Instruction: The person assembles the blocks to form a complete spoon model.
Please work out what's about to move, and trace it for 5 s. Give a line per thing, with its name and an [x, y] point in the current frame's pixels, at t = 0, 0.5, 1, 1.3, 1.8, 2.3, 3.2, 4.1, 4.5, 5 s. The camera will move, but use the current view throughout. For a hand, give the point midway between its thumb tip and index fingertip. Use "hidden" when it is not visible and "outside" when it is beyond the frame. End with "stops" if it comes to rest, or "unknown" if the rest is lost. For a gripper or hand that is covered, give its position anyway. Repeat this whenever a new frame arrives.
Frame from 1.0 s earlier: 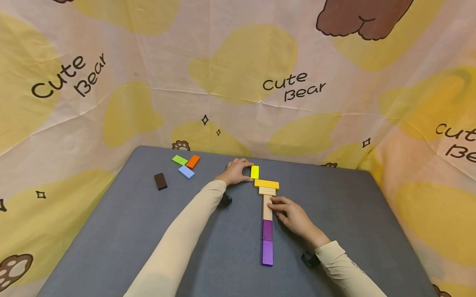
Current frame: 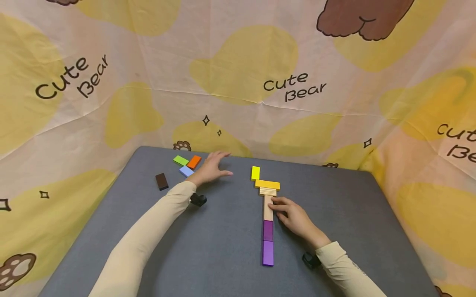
light blue block: [187, 172] [187, 172] [188, 172] [188, 172] [188, 171] [194, 169] [235, 168] [275, 167] [276, 171] [279, 174]
left hand: [229, 163] [188, 166] [185, 171] [185, 171] [185, 171] [191, 168] [232, 169] [274, 168] [275, 172] [277, 174]

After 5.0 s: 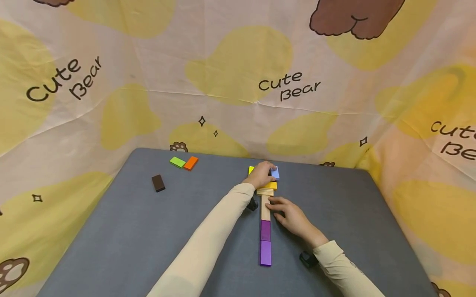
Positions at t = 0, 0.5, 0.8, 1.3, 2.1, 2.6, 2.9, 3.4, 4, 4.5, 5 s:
orange block: [190, 163] [190, 163] [190, 163] [190, 163] [190, 163] [190, 163] [190, 163] [191, 163] [199, 158] [220, 164] [238, 166]
left hand: [274, 174] [275, 174] [273, 173] [274, 175] [258, 165] [203, 157] [188, 162] [187, 165] [196, 160] [216, 165] [234, 167]

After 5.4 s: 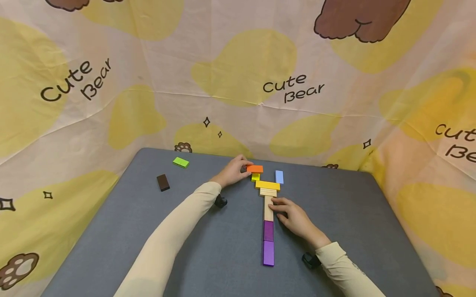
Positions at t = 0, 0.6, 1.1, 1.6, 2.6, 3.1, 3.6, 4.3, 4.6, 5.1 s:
orange block: [255, 169] [267, 175] stops
left hand: [249, 169] [262, 175] [262, 176] [263, 177] [264, 178] [262, 177] [261, 177] [210, 166] [177, 167] [158, 176]

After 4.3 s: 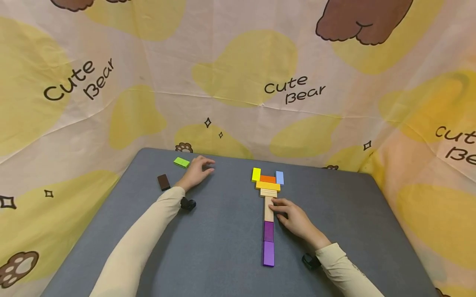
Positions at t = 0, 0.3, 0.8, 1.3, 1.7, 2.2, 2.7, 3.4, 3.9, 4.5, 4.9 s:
dark brown block: [164, 182] [164, 182] [164, 182] [170, 182] [176, 177] [203, 177] [233, 173] [255, 172] [266, 171] stops
left hand: [211, 167] [177, 167] [159, 176] [162, 180] [166, 178] [194, 177] [225, 174] [247, 171] [258, 170] [262, 170] [262, 170]

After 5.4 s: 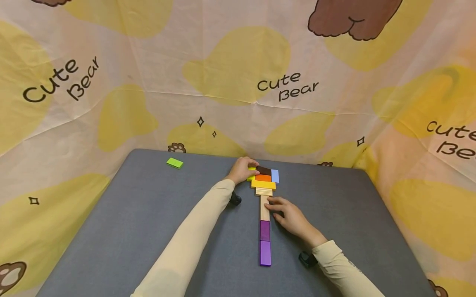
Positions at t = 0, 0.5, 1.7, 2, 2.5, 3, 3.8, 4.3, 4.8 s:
lime green block: [175, 163] [175, 163] [175, 163] [175, 163] [175, 163] [175, 163] [175, 163] [180, 163] [208, 163]
left hand: [257, 169] [255, 170] [271, 180] [271, 180] [270, 181] [243, 167] [167, 161] [172, 164] [201, 164]

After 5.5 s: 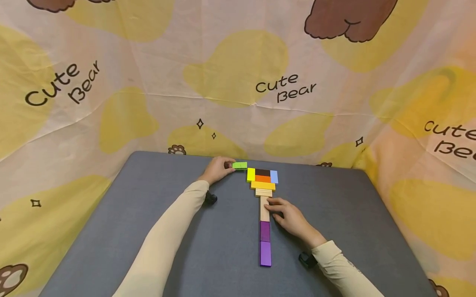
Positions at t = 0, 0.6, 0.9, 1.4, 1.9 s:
lime green block: [239, 165] [260, 162] [261, 163] [263, 166] [264, 167]
left hand: [233, 166] [253, 162] [255, 163] [256, 165] [259, 167]

